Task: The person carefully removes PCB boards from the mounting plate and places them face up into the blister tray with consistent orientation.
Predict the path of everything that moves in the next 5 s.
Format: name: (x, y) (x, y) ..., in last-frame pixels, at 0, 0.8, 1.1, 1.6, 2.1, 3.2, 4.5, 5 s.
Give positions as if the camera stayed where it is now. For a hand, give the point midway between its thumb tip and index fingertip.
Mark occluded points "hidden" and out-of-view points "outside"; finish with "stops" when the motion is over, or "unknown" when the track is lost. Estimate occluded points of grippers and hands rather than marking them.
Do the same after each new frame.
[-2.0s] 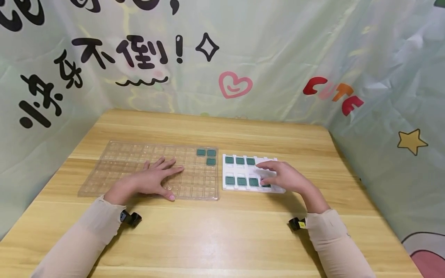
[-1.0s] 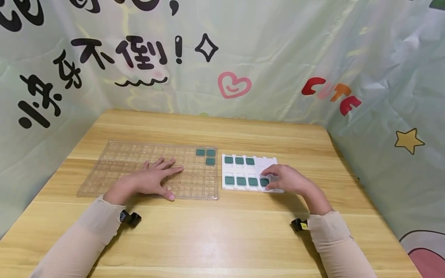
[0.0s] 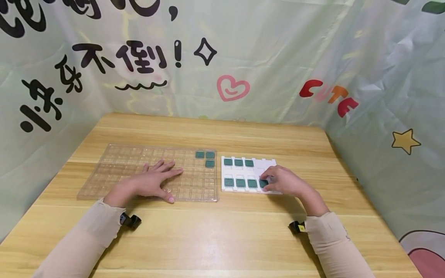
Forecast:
green square PCB: (264, 183) (263, 183) (262, 181) (251, 176) (237, 173) (215, 162) (198, 162) (197, 163)
right hand: (266, 186) (266, 185) (265, 183) (252, 177) (238, 174) (214, 164) (198, 162) (199, 162)

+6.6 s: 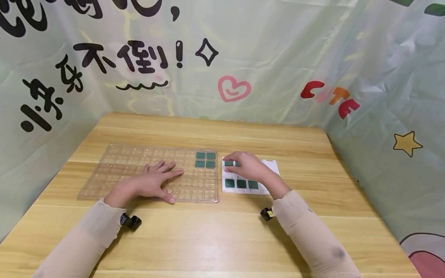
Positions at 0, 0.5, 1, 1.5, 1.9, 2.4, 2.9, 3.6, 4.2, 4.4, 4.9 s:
right hand: (227, 165) (240, 168) (257, 169) (270, 179) (272, 183) stops

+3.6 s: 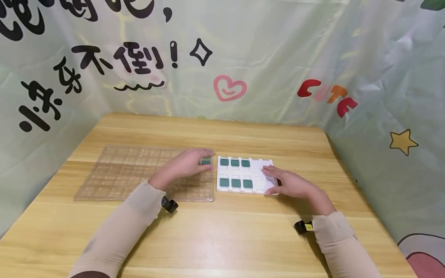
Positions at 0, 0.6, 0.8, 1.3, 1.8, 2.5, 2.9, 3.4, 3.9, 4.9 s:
green square PCB: (224, 162) (224, 162) (225, 162) (225, 162) (224, 161) (210, 163) (206, 164) (206, 170) stops
left hand: (218, 162) (230, 160) (230, 161) (231, 164) (231, 162) (217, 165) (213, 166) (213, 172) stops

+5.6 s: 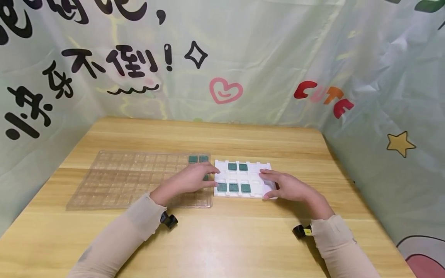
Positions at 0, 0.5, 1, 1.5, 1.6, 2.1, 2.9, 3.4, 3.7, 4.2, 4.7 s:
green square PCB: (222, 187) (222, 187) (222, 187) (222, 187) (222, 187) (221, 187) (221, 184) (218, 179) (215, 178) (208, 174) (199, 173)
left hand: (222, 180) (227, 186) (229, 190) (228, 189) (228, 189) (228, 188) (227, 186) (224, 182) (221, 180) (215, 176) (206, 175)

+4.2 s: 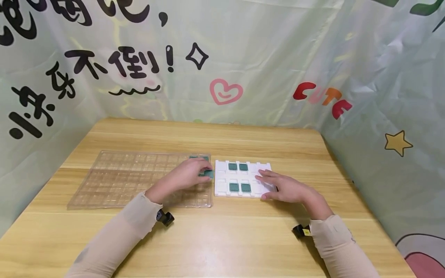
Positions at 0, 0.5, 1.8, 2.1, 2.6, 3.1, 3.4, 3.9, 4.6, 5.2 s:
green square PCB: (209, 174) (199, 173) (192, 176) (193, 176) (193, 176) (194, 174) hidden hidden hidden hidden
left hand: (215, 175) (206, 174) (198, 178) (199, 177) (199, 178) (207, 175) (215, 173) (227, 169) (235, 166) (236, 168)

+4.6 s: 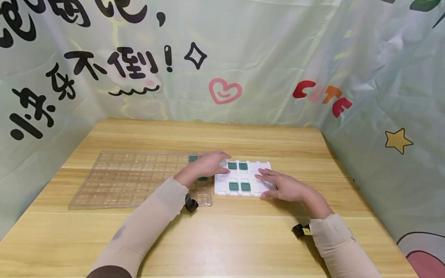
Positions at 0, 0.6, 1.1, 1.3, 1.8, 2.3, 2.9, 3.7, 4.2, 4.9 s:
green square PCB: (232, 166) (232, 166) (233, 166) (233, 166) (234, 164) (230, 164) (223, 165) (213, 169) (209, 171) (206, 178)
left hand: (234, 165) (236, 167) (237, 168) (239, 168) (240, 167) (237, 167) (230, 167) (220, 171) (217, 173) (213, 180)

